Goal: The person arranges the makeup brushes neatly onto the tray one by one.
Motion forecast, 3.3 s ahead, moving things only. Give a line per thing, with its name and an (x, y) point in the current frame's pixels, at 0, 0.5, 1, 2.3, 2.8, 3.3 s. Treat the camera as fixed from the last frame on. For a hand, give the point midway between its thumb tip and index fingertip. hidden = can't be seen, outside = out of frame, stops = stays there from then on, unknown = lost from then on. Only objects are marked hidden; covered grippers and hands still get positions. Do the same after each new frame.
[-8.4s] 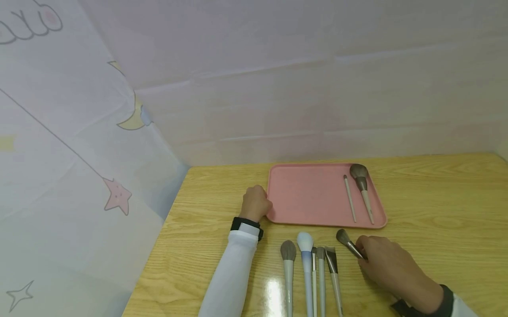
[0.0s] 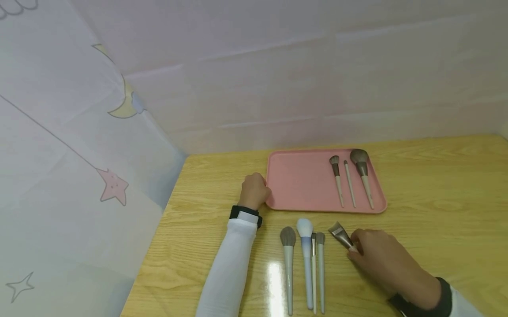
flat foundation brush with wide metal ferrule: (355, 251) (355, 250) (355, 249) (354, 249) (349, 244) (342, 220)
right hand: (357, 248) (357, 250) (357, 249) (357, 249) (351, 242) (345, 221)

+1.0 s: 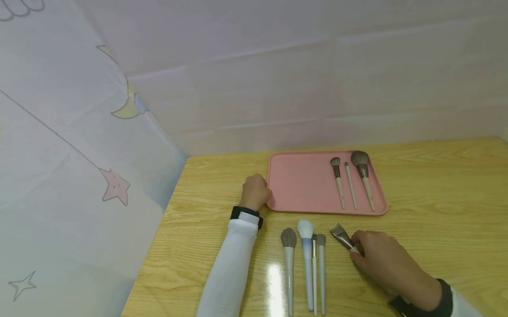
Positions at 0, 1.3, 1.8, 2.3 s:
flat foundation brush with wide metal ferrule: (356, 251) (355, 250) (350, 246) (342, 221)
right hand: (357, 251) (358, 251) (351, 244) (346, 222)

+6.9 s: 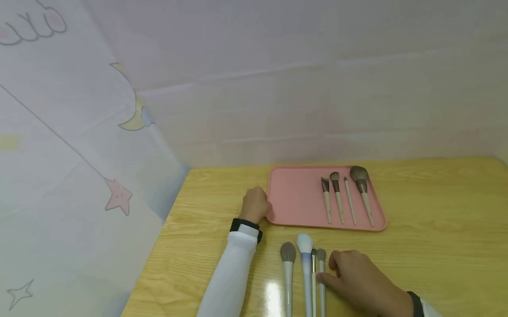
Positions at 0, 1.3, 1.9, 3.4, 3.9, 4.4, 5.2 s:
small round grey brush: (322, 287) (345, 269) (346, 269) (346, 269) (345, 269) (345, 269) (343, 257)
right hand: (330, 278) (347, 272) (347, 271) (347, 271) (348, 271) (347, 271) (342, 252)

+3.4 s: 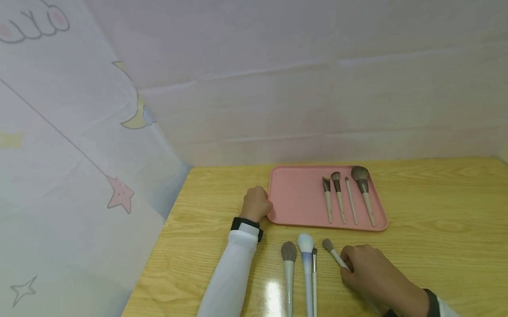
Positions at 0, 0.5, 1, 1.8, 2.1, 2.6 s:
small round grey brush: (347, 269) (346, 268) (346, 269) (344, 256) (342, 244) (328, 218)
right hand: (348, 271) (349, 271) (348, 271) (343, 252) (343, 241) (331, 213)

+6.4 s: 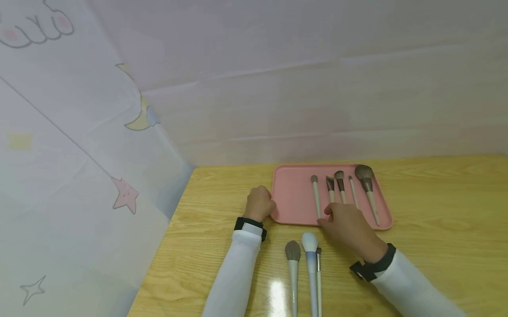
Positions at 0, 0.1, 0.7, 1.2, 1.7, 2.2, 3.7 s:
thin white eyeshadow brush with silver ferrule: (319, 285) (319, 285) (319, 285) (319, 285) (319, 285) (319, 285) (341, 277)
right hand: (328, 219) (330, 224) (329, 260) (327, 267) (324, 269) (324, 271) (337, 268)

